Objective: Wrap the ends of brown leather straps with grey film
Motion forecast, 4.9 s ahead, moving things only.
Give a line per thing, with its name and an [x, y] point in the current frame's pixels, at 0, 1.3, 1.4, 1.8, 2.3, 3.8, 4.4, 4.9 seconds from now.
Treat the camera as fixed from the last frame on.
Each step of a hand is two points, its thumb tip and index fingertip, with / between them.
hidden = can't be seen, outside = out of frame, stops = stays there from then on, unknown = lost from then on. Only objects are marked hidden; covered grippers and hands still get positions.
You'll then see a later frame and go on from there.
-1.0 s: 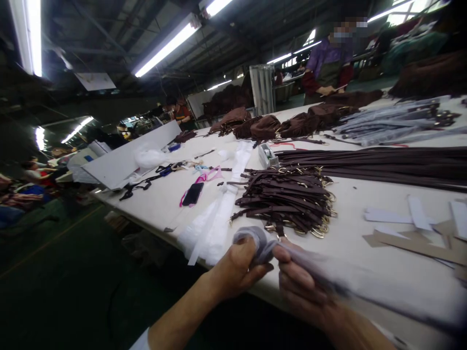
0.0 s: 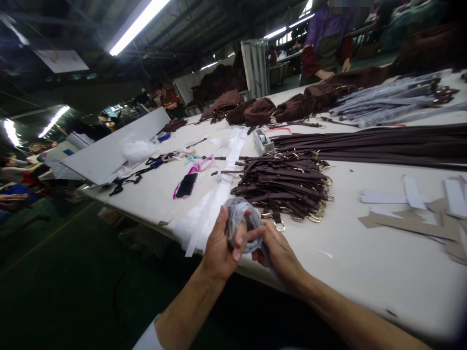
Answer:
brown strap in grey film sleeve: [243, 224] [253, 244] [259, 246] [270, 243] [293, 243] [292, 235] [290, 232] [282, 222]
white and tan paper strip: hidden hidden hidden hidden hidden [395, 215] [396, 223] [298, 236]
right hand: [258, 228]/[248, 234] [254, 237]/[251, 251] [257, 236]/[255, 249] [286, 230]/[278, 221] [312, 238]/[296, 231] [404, 217]/[397, 213] [414, 223]/[411, 229] [305, 232]/[308, 241]

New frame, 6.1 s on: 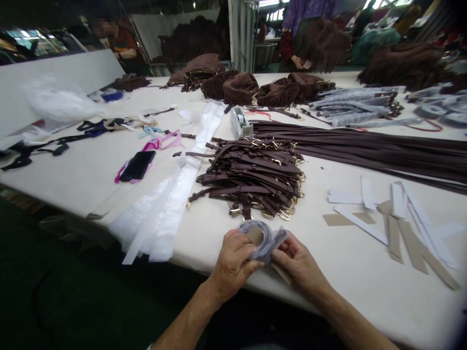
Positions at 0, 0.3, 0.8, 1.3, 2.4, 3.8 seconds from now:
brown strap in grey film sleeve: [260, 240] [255, 243] [251, 242] [252, 241] [244, 236] [248, 233]
white and tan paper strip: [271, 261] [274, 273] [269, 271] [267, 268] [255, 250] [259, 251]
left hand: [263, 264]/[262, 255] [261, 265]/[261, 260] [263, 260]/[264, 249] [260, 255]/[264, 252] [255, 253]/[255, 246] [255, 256]/[257, 253]
right hand: [271, 251]/[267, 233] [269, 259]/[265, 241] [263, 251]/[262, 251] [285, 281]/[269, 270] [259, 247]/[253, 245] [267, 247]/[260, 249]

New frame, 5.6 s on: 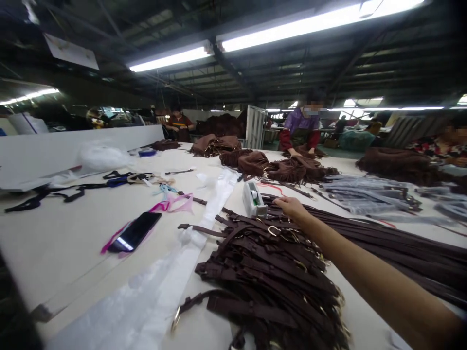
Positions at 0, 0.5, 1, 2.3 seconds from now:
piece of clear tape: hidden hidden [270, 236] outside
right hand: [273, 200]/[274, 203] [262, 196]/[263, 198] [273, 247]/[276, 251] outside

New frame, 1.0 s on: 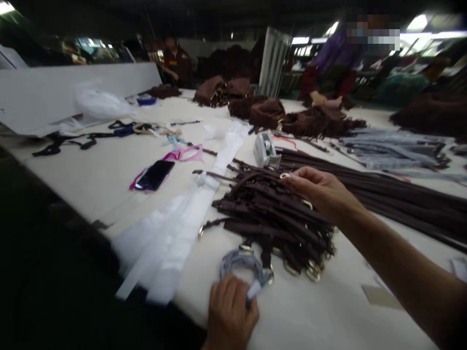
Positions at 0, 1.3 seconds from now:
piece of clear tape: [285, 177] [266, 312]
right hand: [287, 185]/[288, 190] [262, 322]/[266, 307]

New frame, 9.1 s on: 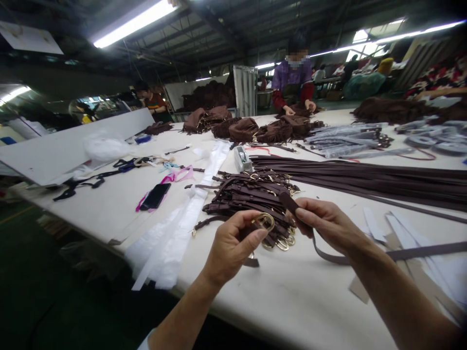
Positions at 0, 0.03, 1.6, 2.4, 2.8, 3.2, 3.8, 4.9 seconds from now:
long brown leather strap: [372, 259] [373, 258] [457, 266] [400, 242] [387, 249] [393, 252] [390, 251] [381, 255]
short brown strap with gold buckle: [250, 251] [248, 244] hidden [271, 285] [291, 259] [291, 259] [262, 270] [260, 223]
right hand: [295, 215]/[292, 224] [297, 215]/[294, 226] [330, 199]/[311, 224] [351, 212]/[318, 214] [322, 240]/[312, 239] [331, 232]/[322, 234] [326, 250]/[315, 243] [308, 250]/[296, 231]

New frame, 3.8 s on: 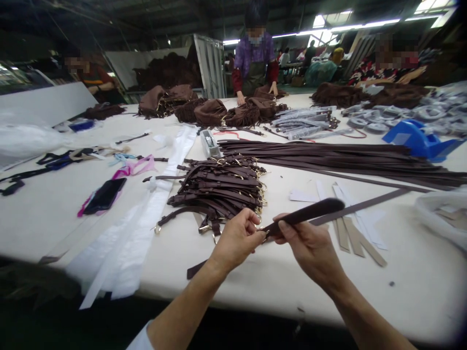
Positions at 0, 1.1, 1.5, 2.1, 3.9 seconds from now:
long brown leather strap: [328, 218] [322, 223] [340, 237] [337, 241] [237, 268]
short brown strap with gold buckle: [223, 258] [221, 210] [202, 200] [222, 202] [200, 188]
left hand: [267, 233]/[260, 228] [259, 233]/[255, 217] [258, 225]/[246, 209] [262, 232]/[261, 228] [151, 263]/[151, 249]
right hand: [280, 227]/[272, 221] [265, 229]/[255, 213] [263, 220]/[263, 233] [265, 237]/[276, 249] [207, 216]/[210, 211]

